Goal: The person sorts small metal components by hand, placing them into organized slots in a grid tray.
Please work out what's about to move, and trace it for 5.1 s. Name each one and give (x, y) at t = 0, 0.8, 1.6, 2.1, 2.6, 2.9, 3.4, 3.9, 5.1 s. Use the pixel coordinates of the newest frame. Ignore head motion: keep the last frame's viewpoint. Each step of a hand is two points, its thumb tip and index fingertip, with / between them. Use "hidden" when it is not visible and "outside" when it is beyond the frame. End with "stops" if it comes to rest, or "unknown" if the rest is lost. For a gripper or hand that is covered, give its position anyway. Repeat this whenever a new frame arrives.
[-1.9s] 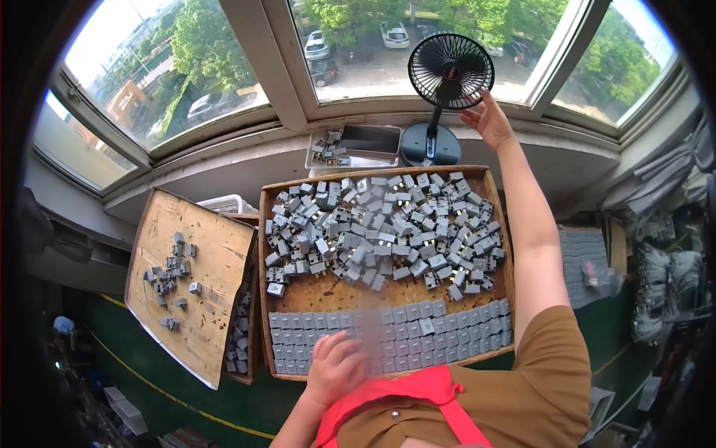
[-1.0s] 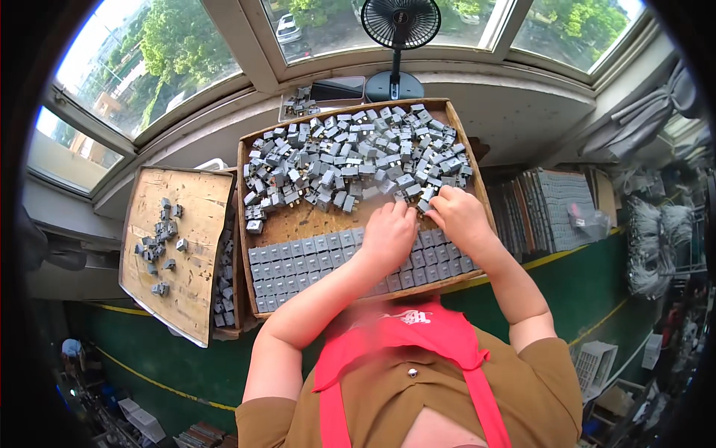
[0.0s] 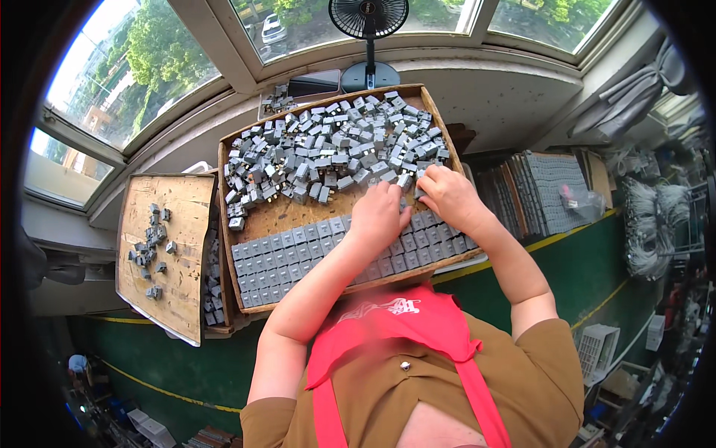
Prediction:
small gray component: (422, 172) (422, 172) (433, 188) (434, 200) (434, 201) hidden hidden hidden hidden
small gray component: hidden hidden hidden (448, 180) (445, 194) (448, 193) (441, 194) hidden hidden
small gray component: hidden hidden hidden (437, 166) (435, 166) (445, 158) (454, 194) hidden hidden
left hand: (408, 210)/(398, 197) (417, 207)/(411, 194) (426, 206)/(417, 192) (436, 205)/(423, 194) (437, 206)/(420, 195) (451, 202)/(433, 186) (442, 202)/(428, 195) (340, 204)/(332, 195) (261, 230)/(252, 229)
right hand: (423, 197)/(425, 186) (436, 187)/(440, 173) (447, 190)/(435, 179) (453, 185)/(450, 172) (443, 173)/(445, 165) (449, 166)/(449, 154) (460, 191)/(459, 189) (451, 184)/(451, 179) (262, 208)/(258, 195)

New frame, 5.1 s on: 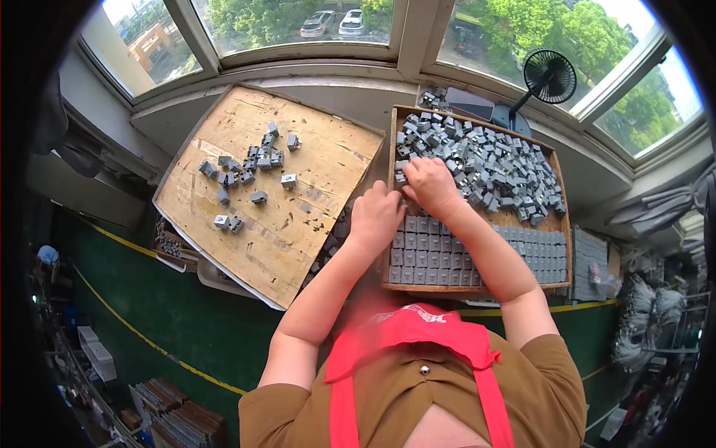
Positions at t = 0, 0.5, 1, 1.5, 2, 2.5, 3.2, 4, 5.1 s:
small gray component: hidden hidden hidden (399, 154) (406, 157) (404, 175) stops
left hand: (404, 207)/(394, 203) (400, 204)/(393, 196) (392, 169)/(390, 158) (393, 158)/(390, 150) (400, 166)/(399, 164) (402, 200)/(403, 191) (413, 202)/(409, 199) (421, 197)/(415, 195) (436, 208)/(433, 195)
right hand: (406, 187)/(411, 174) (414, 189)/(420, 191) (413, 181)/(406, 179) (411, 200)/(404, 187) (420, 175)/(409, 169) (439, 198)/(440, 190) (444, 202)/(440, 193) (455, 208)/(448, 205) (465, 196)/(469, 189)

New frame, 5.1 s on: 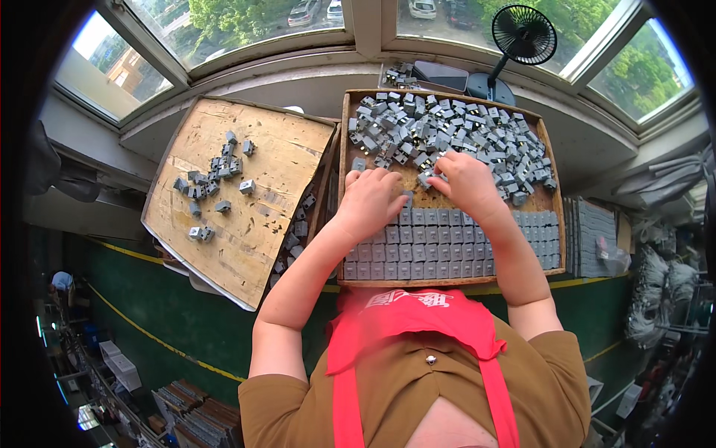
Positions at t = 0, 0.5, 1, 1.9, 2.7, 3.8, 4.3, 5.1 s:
small gray component: (426, 179) (428, 172) (431, 188) (430, 196) hidden hidden hidden hidden
left hand: (402, 196)/(398, 181) (410, 190)/(404, 180) (414, 198)/(402, 189) (423, 206)/(411, 192) (445, 200)/(432, 184) (448, 193)/(445, 189) (457, 202)/(451, 187) (480, 206)/(471, 188)
right hand: (435, 179)/(440, 171) (438, 176)/(425, 166) (435, 192)/(442, 180) (436, 198)/(447, 197) (452, 192)/(453, 186) (472, 196)/(464, 188) (484, 202)/(481, 182) (493, 187)/(498, 180)

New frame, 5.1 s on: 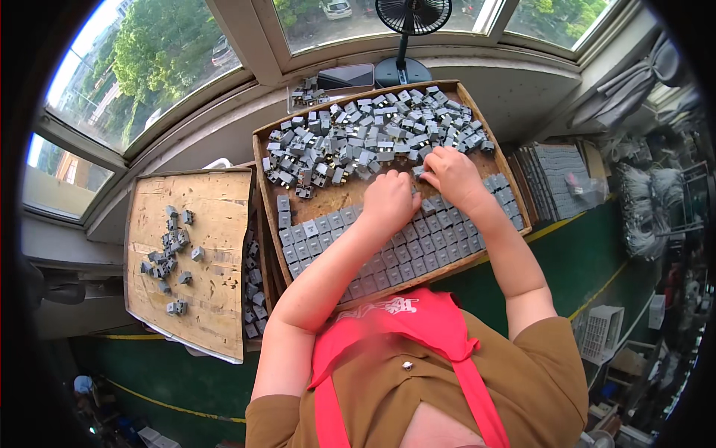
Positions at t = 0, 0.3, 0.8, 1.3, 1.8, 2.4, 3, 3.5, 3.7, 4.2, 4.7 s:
left hand: (420, 196)/(405, 181) (424, 188)/(414, 175) (422, 195)/(419, 178) (440, 189)/(431, 185) (428, 176)/(418, 178) (438, 180)/(430, 179) (444, 188)/(428, 177) (450, 184)/(435, 170) (449, 182)/(436, 168) (442, 185)/(431, 170) (448, 178)/(438, 169)
right hand: (427, 172)/(429, 164) (440, 180)/(445, 169) (454, 172)/(446, 166) (473, 168)/(469, 162) (445, 177)/(449, 169) (464, 173)/(465, 165) (455, 175)/(457, 165) (455, 171)/(464, 171) (454, 171)/(464, 173) (467, 171)/(469, 171) (465, 172)/(466, 165)

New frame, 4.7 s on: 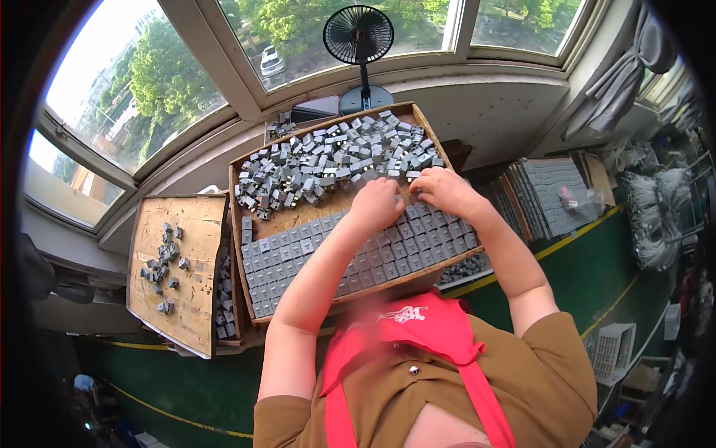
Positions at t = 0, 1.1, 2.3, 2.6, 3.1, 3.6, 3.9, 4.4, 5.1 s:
small gray component: hidden (417, 167) (439, 187) (426, 192) (434, 191) hidden hidden hidden hidden
left hand: (403, 199)/(395, 190) (419, 192)/(407, 189) (427, 196)/(414, 189) (426, 196)/(415, 188) (435, 196)/(423, 187) (435, 196)/(425, 176) (319, 209)/(312, 205) (282, 211)/(267, 200) (266, 226)/(261, 223)
right hand: (421, 191)/(422, 185) (418, 173)/(420, 160) (441, 189)/(441, 179) (434, 181)/(441, 177) (426, 175)/(430, 171) (439, 174)/(440, 172) (434, 177)/(436, 174) (293, 213)/(284, 200) (287, 215)/(280, 205)

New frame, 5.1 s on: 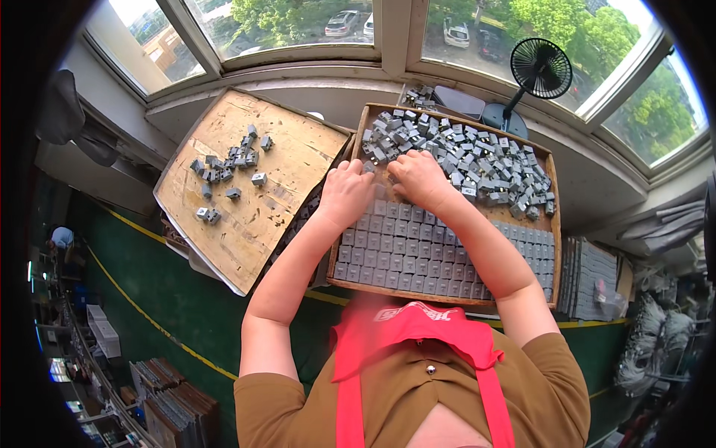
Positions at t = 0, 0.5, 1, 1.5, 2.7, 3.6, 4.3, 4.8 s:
small gray component: hidden hidden hidden hidden (438, 184) (439, 183) (436, 200) (440, 199)
left hand: (374, 186)/(369, 179) (376, 183)/(368, 182) (384, 182)/(383, 176) (385, 192)/(382, 184) (416, 192)/(416, 181) (426, 193)/(419, 178) (415, 193)/(409, 185) (428, 199)/(422, 187)
right hand: (398, 186)/(398, 173) (399, 182)/(400, 174) (402, 170)/(405, 170) (410, 193)/(412, 185) (458, 201)/(462, 193) (447, 192)/(452, 183) (447, 197)/(441, 189) (445, 200)/(450, 194)

